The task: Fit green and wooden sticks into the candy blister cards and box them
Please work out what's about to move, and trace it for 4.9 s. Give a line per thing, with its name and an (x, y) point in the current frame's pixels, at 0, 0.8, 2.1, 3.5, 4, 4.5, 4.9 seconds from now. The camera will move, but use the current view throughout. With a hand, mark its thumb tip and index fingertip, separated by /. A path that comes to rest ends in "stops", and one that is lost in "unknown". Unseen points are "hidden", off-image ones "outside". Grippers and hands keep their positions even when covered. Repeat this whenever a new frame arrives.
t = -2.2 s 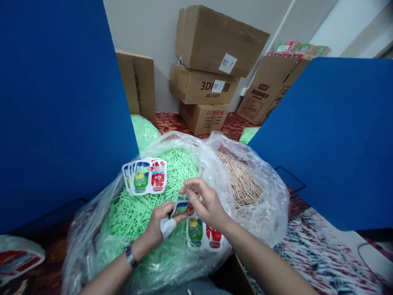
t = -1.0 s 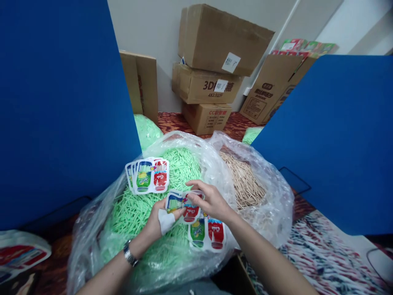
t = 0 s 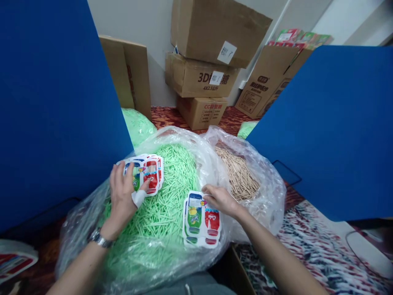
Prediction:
green and red candy pouch: (203, 216) (201, 208) (198, 202) (200, 203) (197, 205) (193, 202) (194, 202)
bunch of tan wooden sticks: hidden hidden (231, 166) (240, 159) (218, 177) (201, 192) hidden
left hand: (148, 182)/(135, 164) (202, 219)/(200, 212) (201, 213)/(196, 213) (201, 208)/(198, 209) (199, 207)/(197, 208) (196, 205)/(195, 204) (197, 206)/(194, 202)
right hand: (205, 197)/(202, 192) (195, 203)/(199, 205) (229, 160)/(230, 164) (237, 154)/(232, 155) (212, 177)/(207, 174) (209, 187)/(208, 168) (200, 192)/(195, 177)

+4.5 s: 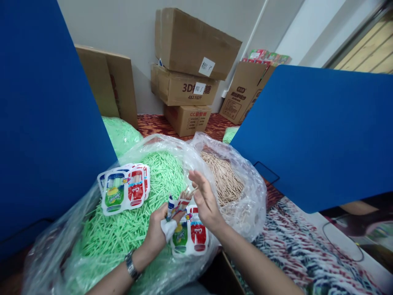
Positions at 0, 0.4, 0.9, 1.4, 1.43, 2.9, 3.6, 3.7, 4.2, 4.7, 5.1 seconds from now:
green and red candy pouch: (177, 209) (176, 208) (170, 216) (177, 224) (179, 226) (184, 226) (176, 221) (176, 220) (173, 222) (172, 229) (173, 223)
bunch of green sticks: hidden hidden hidden hidden hidden (186, 178) (192, 177) (196, 174) (179, 201) (175, 216) (175, 214)
left hand: (183, 212)/(182, 211) (183, 214)/(181, 209) (176, 220)/(173, 218) (176, 232)/(162, 235) (178, 234)/(162, 237) (180, 236)/(164, 238) (172, 230)/(159, 236) (172, 228)/(160, 234) (172, 228)/(161, 236) (170, 236)/(160, 243) (168, 233)/(157, 241)
right hand: (193, 193)/(192, 174) (185, 199)/(179, 183) (169, 213)/(179, 213) (178, 178)/(175, 178) (178, 179)/(176, 179) (184, 184)/(183, 185) (192, 166)/(190, 167) (196, 166)/(193, 166) (175, 203)/(169, 198) (170, 188)/(169, 186) (174, 176)/(174, 167)

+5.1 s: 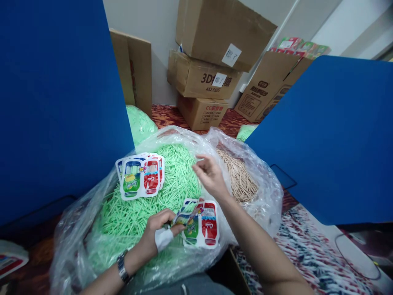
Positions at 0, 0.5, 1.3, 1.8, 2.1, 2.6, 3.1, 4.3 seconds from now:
green and red candy pouch: (187, 216) (185, 213) (183, 205) (146, 181) stops
green and red candy pouch: (201, 224) (201, 224) (201, 224) (201, 224) (202, 220) (211, 210) (218, 223) (198, 204)
left hand: (183, 225)/(172, 231) (182, 221)/(176, 224) (181, 210)/(179, 201) (147, 180)/(142, 176) (143, 176)/(132, 164) (187, 219)/(182, 190) (198, 218)/(192, 199) (201, 215)/(196, 214)
right hand: (193, 170)/(193, 161) (195, 201)/(191, 192) (199, 189)/(198, 189) (208, 205)/(207, 197) (206, 206)/(209, 203) (216, 198)/(213, 203) (219, 203)/(215, 209) (237, 175)/(237, 176)

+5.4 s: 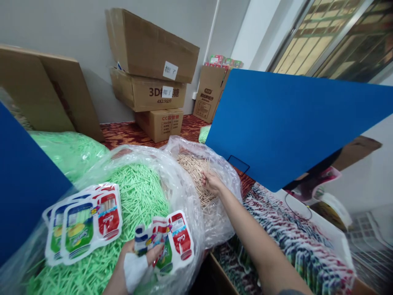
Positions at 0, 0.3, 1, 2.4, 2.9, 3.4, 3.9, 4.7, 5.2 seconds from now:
green and red candy pouch: (152, 235) (151, 236) (149, 240) (155, 234) (148, 236) (150, 245) (153, 246) (165, 253) (169, 252)
bunch of tan wooden sticks: (206, 175) (205, 170) (206, 189) (190, 190) (158, 221) hidden hidden hidden hidden
left hand: (163, 244)/(161, 243) (162, 243)/(162, 241) (163, 247)/(161, 245) (160, 239)/(157, 245) (153, 238)/(147, 248) (152, 251)/(148, 252) (152, 259)/(136, 273) (161, 272)/(143, 283) (161, 270)/(142, 282)
right hand: (201, 170)/(200, 175) (202, 172)/(199, 174) (210, 195)/(205, 193) (180, 196)/(173, 198) (159, 219)/(158, 198) (149, 241)/(157, 238) (154, 232)/(149, 229) (169, 219)/(169, 210) (167, 220)/(167, 213)

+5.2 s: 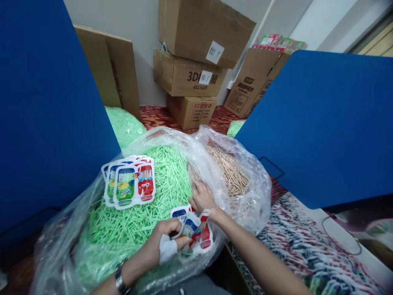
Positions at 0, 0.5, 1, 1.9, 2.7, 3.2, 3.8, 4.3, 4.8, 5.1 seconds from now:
green and red candy pouch: (194, 225) (187, 217) (184, 216) (182, 226) (178, 231) (182, 224) (182, 223) (181, 220) (175, 207) (171, 204)
bunch of green sticks: hidden (200, 183) (212, 182) (197, 201) (190, 222) (203, 203) (204, 205) (188, 208) (177, 197) hidden
left hand: (188, 237)/(172, 240) (184, 231)/(176, 238) (182, 226)/(169, 233) (181, 230)/(179, 235) (179, 230)/(181, 236) (184, 229)/(181, 234) (183, 228)/(182, 233) (180, 222)/(179, 224) unknown
right hand: (190, 199)/(191, 194) (198, 181)/(194, 182) (216, 172)/(211, 172) (200, 190)/(195, 188) (184, 224)/(180, 221) (206, 195)/(201, 194) (206, 202)/(200, 200) (193, 204)/(191, 185) (185, 183)/(179, 179) (201, 169)/(195, 162)

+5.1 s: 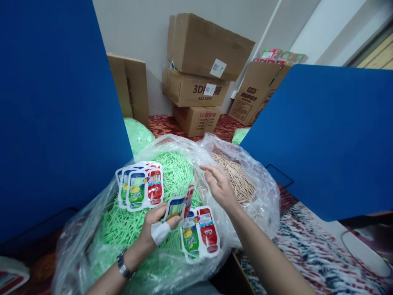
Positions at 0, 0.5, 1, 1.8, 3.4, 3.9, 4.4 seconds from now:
green and red candy pouch: (179, 206) (182, 203) (158, 200) (146, 193) hidden hidden hidden
stack of filled candy pouches: (139, 183) (139, 183) (139, 183) (139, 187) (209, 222) (206, 227) (262, 242)
left hand: (179, 216)/(179, 215) (170, 200)/(168, 207) (155, 198)/(153, 193) unknown
right hand: (208, 174)/(202, 167) (191, 194)/(191, 197) (168, 188)/(169, 179) (141, 165)/(144, 165) (215, 235)/(228, 198) (211, 247)/(230, 201) (270, 259)/(301, 225)

